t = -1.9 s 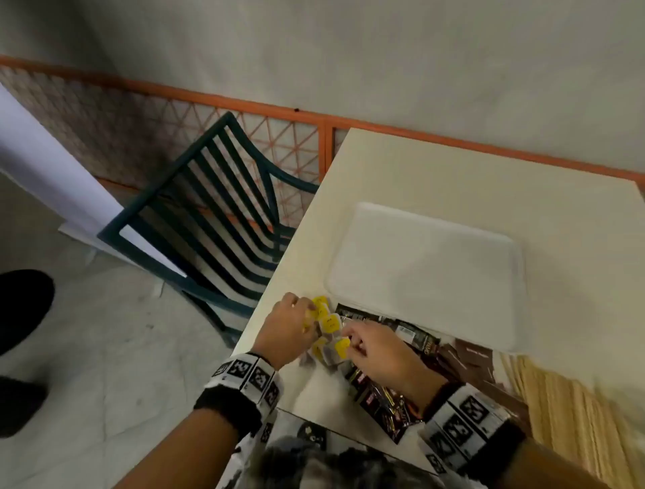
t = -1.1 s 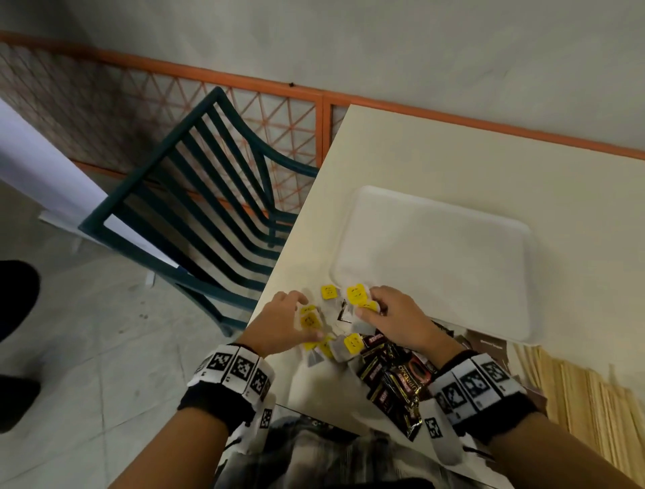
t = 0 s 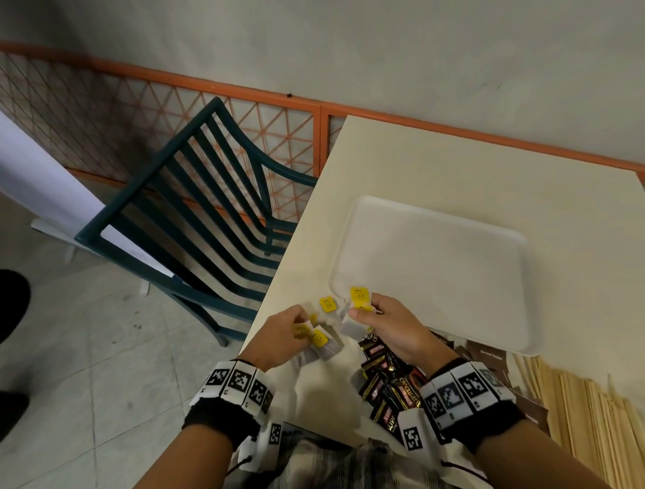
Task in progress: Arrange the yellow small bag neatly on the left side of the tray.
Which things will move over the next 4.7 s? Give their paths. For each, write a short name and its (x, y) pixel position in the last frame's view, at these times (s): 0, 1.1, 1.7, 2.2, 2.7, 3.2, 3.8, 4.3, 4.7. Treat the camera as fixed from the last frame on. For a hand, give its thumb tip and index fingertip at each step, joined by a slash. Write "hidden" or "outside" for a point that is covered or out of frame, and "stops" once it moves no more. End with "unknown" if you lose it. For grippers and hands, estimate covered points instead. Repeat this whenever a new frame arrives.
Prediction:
bunch of yellow-tagged tea bags: (338, 325) (408, 297) (377, 278) (378, 274) (413, 266) (377, 266) (311, 246) (315, 238) (318, 238)
yellow-tagged tea bag: hidden hidden hidden hidden hidden (424, 260) (370, 211) (368, 210) (366, 207)
left hand: (307, 336)/(307, 329) (337, 309)/(323, 289) (341, 285)/(341, 277) (363, 249)/(398, 257) (428, 259)/(425, 247) (388, 252)/(383, 243) (316, 235)/(314, 226) (325, 228)/(318, 222) (326, 230)/(325, 224)
right hand: (349, 310)/(341, 306) (399, 292)/(400, 279) (371, 272)/(370, 253) (376, 268)/(374, 242) (434, 289)/(437, 274) (427, 261)/(426, 258) (374, 217)/(385, 212) (371, 219)/(361, 214) (367, 215)/(361, 210)

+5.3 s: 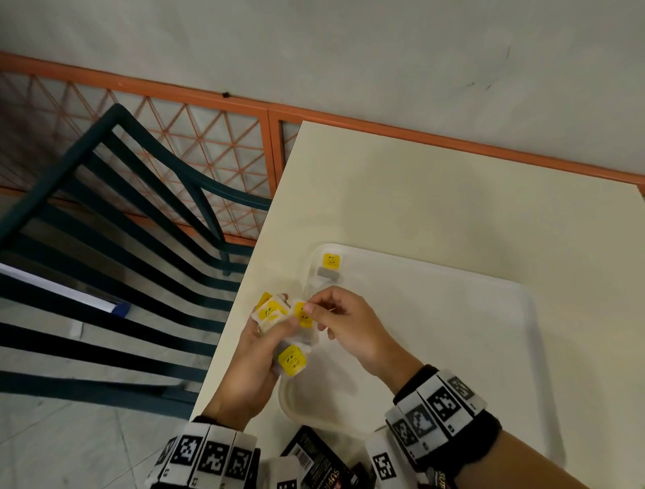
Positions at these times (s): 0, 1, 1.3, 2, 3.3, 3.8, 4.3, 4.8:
bunch of yellow-tagged tea bags: (279, 327) (268, 341) (274, 337) (288, 332) (283, 333) (285, 317) (292, 320) (287, 325)
yellow-tagged tea bag: (303, 320) (320, 301) stops
yellow-tagged tea bag: hidden hidden hidden (326, 330) (354, 270) stops
yellow-tagged tea bag: hidden hidden hidden hidden hidden (313, 348) (318, 316) (343, 313)
left hand: (297, 316)/(291, 293) (273, 328)/(276, 308) (281, 326)/(284, 306) (306, 325)/(305, 301) (296, 324)/(294, 313) (312, 313)/(310, 302) (324, 320)/(317, 306) (311, 322)/(306, 311)
right hand: (304, 306)/(307, 308) (329, 303)/(329, 298) (316, 299)/(319, 306) (324, 317)/(306, 308) (358, 271)/(377, 251) (314, 341)/(314, 329) (320, 342)/(315, 330) (348, 318)/(349, 311)

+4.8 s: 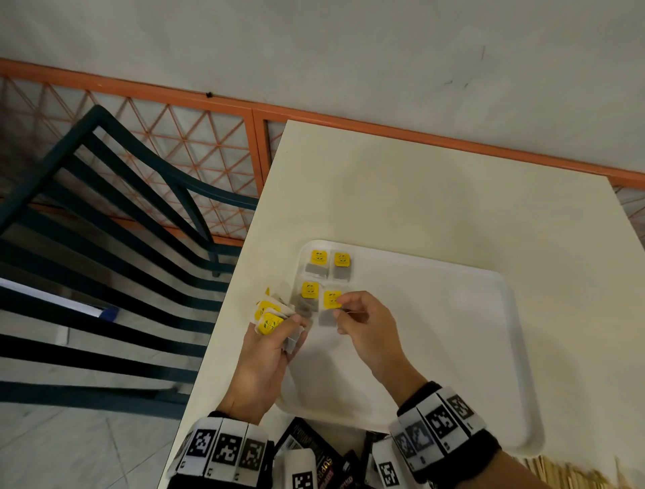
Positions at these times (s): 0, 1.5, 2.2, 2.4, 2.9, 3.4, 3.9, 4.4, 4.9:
bunch of yellow-tagged tea bags: (276, 321) (248, 329) (269, 332) (280, 332) (274, 341) (258, 343) (264, 344) hidden hidden
yellow-tagged tea bag: hidden hidden (278, 333) (290, 335) (318, 348) (330, 340) stops
yellow-tagged tea bag: hidden hidden hidden hidden hidden hidden hidden (303, 348) (298, 369)
yellow-tagged tea bag: hidden hidden hidden hidden hidden hidden hidden (274, 357) (252, 366)
left hand: (300, 317)/(294, 305) (258, 324)/(262, 312) (288, 333)/(280, 309) (295, 334)/(297, 313) (275, 321)/(287, 319) (258, 325)/(269, 322) (266, 332)/(274, 323) (300, 356)/(303, 338) (264, 353)/(264, 338)
right hand: (336, 312)/(337, 304) (305, 346)/(312, 343) (301, 322)/(302, 322) (302, 337)/(302, 330) (330, 357)/(334, 355) (339, 344)/(335, 345) (339, 340)/(344, 345) (302, 338)/(302, 345) (305, 374)/(304, 369)

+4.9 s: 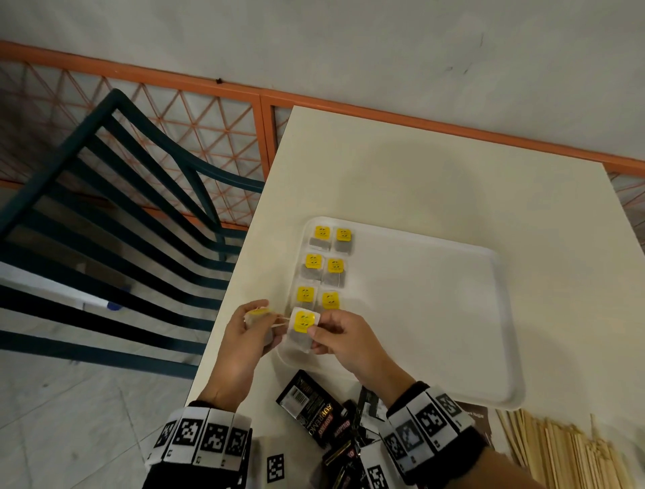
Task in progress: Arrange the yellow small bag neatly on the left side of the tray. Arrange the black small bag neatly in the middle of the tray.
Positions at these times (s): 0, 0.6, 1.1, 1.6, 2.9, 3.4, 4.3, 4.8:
yellow-tagged tea bag: (302, 328) (297, 338) stops
yellow-tagged tea bag: (261, 322) (258, 331) (302, 330) (326, 341) stops
yellow-tagged tea bag: hidden hidden hidden hidden (318, 477) (307, 451) (313, 354) (310, 345)
bunch of black coffee sachets: (345, 442) (345, 442) (345, 442) (345, 442) (370, 473) (360, 467) (351, 463) (352, 464)
left hand: (272, 311)/(272, 298) (260, 314)/(270, 314) (302, 325)/(318, 321) (256, 338)/(266, 329) (330, 488)/(327, 435) (311, 475)/(302, 470) (307, 458)/(302, 430) (314, 462)/(306, 417)
right hand: (309, 330)/(308, 326) (309, 329)/(321, 329) (311, 330)/(309, 329) (333, 336)/(338, 336) (381, 427)/(364, 408) (377, 483)/(357, 459) (320, 357)/(328, 352) (315, 346)/(327, 328)

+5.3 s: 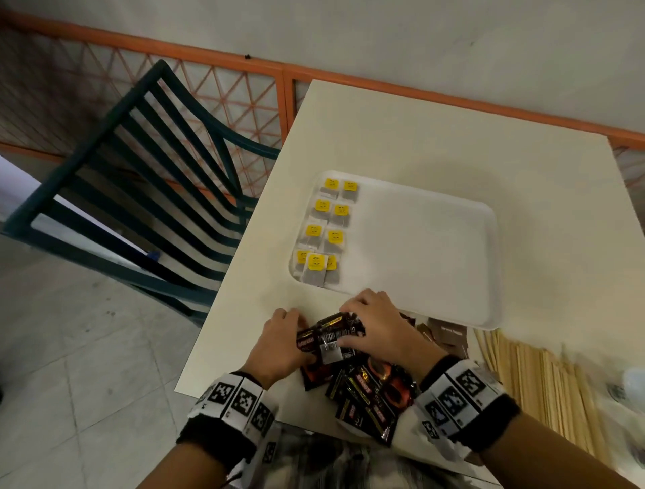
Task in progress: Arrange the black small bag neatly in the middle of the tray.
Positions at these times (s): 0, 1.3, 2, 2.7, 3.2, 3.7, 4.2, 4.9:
bunch of black coffee sachets: (351, 368) (296, 334) (292, 337) (325, 308) (311, 299) (307, 301) (325, 269) (339, 263)
left hand: (316, 356)/(306, 325) (307, 326)/(312, 318) (308, 329)/(306, 304) (335, 277)/(361, 294) (320, 293)/(340, 287) (315, 288)/(331, 285) (345, 276)/(351, 260) (351, 264)/(376, 247)
right hand: (335, 338)/(338, 308) (376, 480)/(350, 393) (379, 355)/(360, 330) (330, 338)/(327, 299) (372, 349)/(376, 309) (386, 295)/(379, 282) (351, 268)/(348, 252) (416, 263)/(424, 236)

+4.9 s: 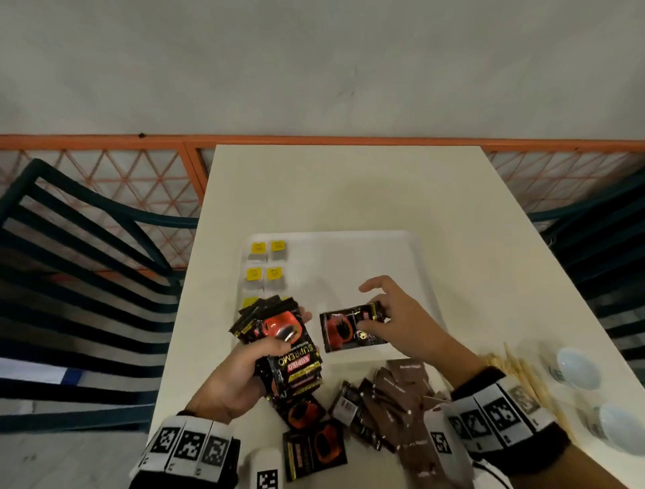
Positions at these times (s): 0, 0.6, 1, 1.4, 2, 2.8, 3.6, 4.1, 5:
bunch of black coffee sachets: (280, 345) (355, 320) (258, 328) (234, 317) (252, 304) (274, 276) (271, 280) (270, 284) (269, 287)
black coffee sachet with red cup: (354, 327) (372, 276) (317, 256) (303, 236) (298, 235) (297, 222) stops
black coffee sachet with red cup: hidden hidden hidden hidden hidden (297, 257) (292, 258) (303, 250) (325, 241)
left hand: (290, 351)/(312, 319) (386, 330)/(362, 306) (266, 330)/(275, 306) (241, 324)/(241, 292) (265, 299)/(266, 283) (288, 258)/(286, 254) (290, 263)/(282, 256) (279, 276)/(282, 270) (281, 277)/(278, 268)
right hand: (356, 320)/(355, 292) (369, 292)/(369, 289) (323, 266)/(328, 261) (312, 243)/(320, 235) (303, 237)/(314, 230) (307, 257)/(300, 247) (299, 242)/(307, 241) (313, 248)/(310, 245) (334, 234)/(336, 233)

